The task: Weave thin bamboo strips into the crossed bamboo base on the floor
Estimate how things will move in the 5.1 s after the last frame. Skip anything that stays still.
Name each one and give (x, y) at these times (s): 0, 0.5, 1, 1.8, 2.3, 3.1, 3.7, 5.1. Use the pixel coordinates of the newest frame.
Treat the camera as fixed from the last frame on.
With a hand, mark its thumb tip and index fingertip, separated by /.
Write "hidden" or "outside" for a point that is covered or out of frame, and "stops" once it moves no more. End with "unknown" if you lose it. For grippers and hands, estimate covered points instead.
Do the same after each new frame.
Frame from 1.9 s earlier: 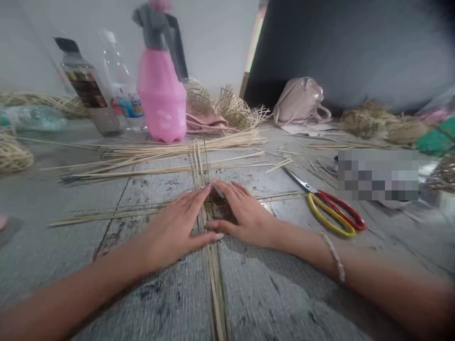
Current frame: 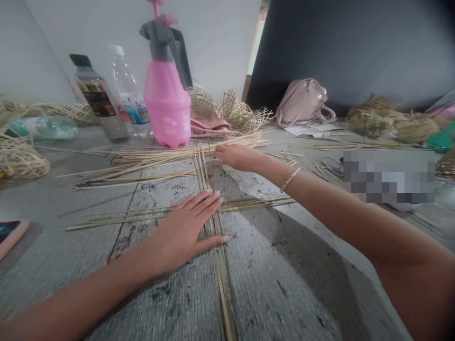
pale thin bamboo strip: hidden (179, 173) (203, 158) (318, 106) (249, 187) (246, 196) (253, 194) (251, 197)
left hand: (231, 241)/(223, 201) (231, 241)/(225, 201) (231, 241)/(223, 201) (231, 242)/(222, 200) (229, 241)/(230, 207) (229, 241)/(227, 203) unknown
right hand: (224, 158)/(215, 160) (222, 157)/(214, 159) (225, 160)/(216, 162) (318, 105)/(316, 110) (245, 189)/(244, 197) (245, 196)/(241, 198) (259, 192)/(257, 195) (269, 196)/(267, 198)

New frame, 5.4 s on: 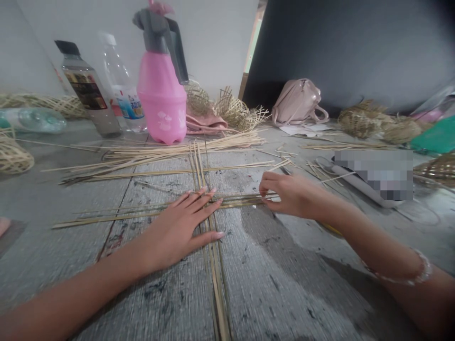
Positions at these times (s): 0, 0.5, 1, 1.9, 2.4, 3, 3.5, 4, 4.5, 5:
pale thin bamboo strip: (247, 196) (247, 196) (248, 190) (249, 189) (272, 163) (271, 142) (276, 161) (280, 160) (278, 165) (286, 165)
right hand: (268, 198)/(266, 199) (268, 197)/(262, 196) (267, 187)/(264, 188) (267, 184)/(263, 190) (265, 173)/(267, 168) (260, 169)/(285, 148) (262, 178)/(262, 174) (262, 165)/(268, 161) (263, 167)/(269, 170) (269, 174)/(270, 162)

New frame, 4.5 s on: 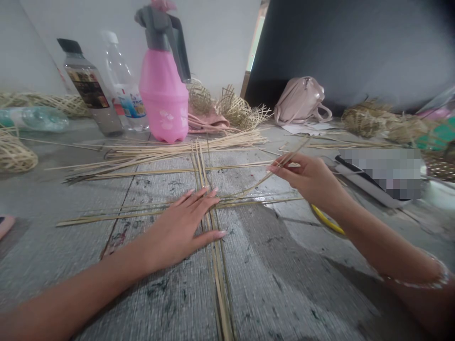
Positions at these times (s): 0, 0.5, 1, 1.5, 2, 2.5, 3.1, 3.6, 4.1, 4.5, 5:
pale thin bamboo strip: (281, 165) (290, 165) (286, 154) (283, 151) (274, 170) (270, 178) (267, 163) (261, 203) (268, 214) (247, 218) (232, 223)
right hand: (266, 166)/(272, 169) (272, 173)/(273, 162) (278, 173)/(274, 163) (263, 166)/(283, 155) (249, 173)/(266, 163) (257, 189)/(256, 171) (237, 177)/(257, 173) (244, 172)/(244, 182) (249, 208)/(259, 174) (231, 226)/(245, 206) (231, 221)/(239, 212)

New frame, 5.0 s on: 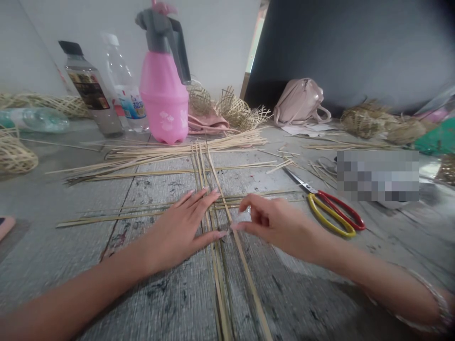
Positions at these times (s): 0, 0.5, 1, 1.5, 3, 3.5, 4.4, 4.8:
pale thin bamboo strip: (232, 224) (230, 227) (228, 225) (224, 223) (225, 225) (224, 227) (222, 222) (222, 222)
right hand: (231, 222)/(239, 213) (223, 230)/(211, 191) (231, 212)/(214, 184) (228, 211)/(213, 188) (225, 212)/(211, 190) (229, 202)/(218, 186) (232, 163)/(216, 157) (237, 160)/(216, 158)

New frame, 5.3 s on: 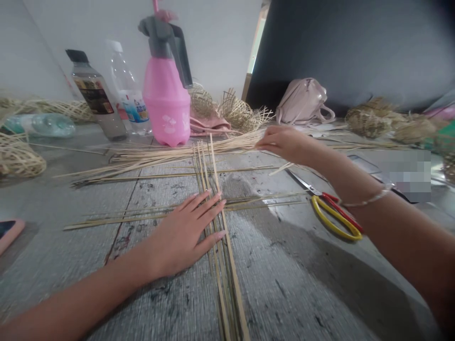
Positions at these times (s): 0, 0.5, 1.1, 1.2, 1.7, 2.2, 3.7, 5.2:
greenish thin bamboo strip: (250, 149) hidden hidden hidden hidden (219, 202) stops
left hand: (227, 236)/(225, 204) (226, 235)/(226, 204) (229, 243)/(224, 193) (228, 243)/(223, 193) (229, 241)/(219, 196) (229, 241)/(221, 195) (231, 247)/(221, 198) (228, 245)/(230, 208)

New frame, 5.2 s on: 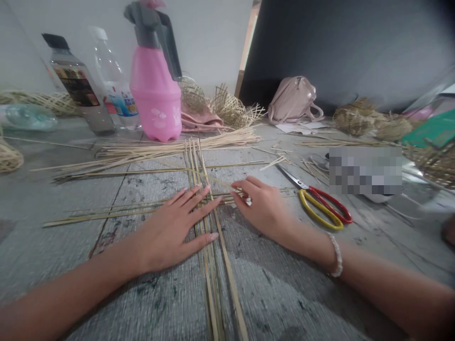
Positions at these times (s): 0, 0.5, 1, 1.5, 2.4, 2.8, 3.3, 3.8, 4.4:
greenish thin bamboo strip: (212, 198) (212, 196) (209, 198) (215, 194) (221, 193) (223, 192) (225, 191) (230, 195) (233, 196)
right hand: (233, 191)/(229, 188) (235, 193)/(233, 192) (248, 192)/(239, 190) (260, 191)/(249, 193) (262, 188)/(255, 191) (264, 189)/(259, 192) (263, 189)/(255, 186) (262, 180)/(259, 179) (272, 201)/(266, 201)

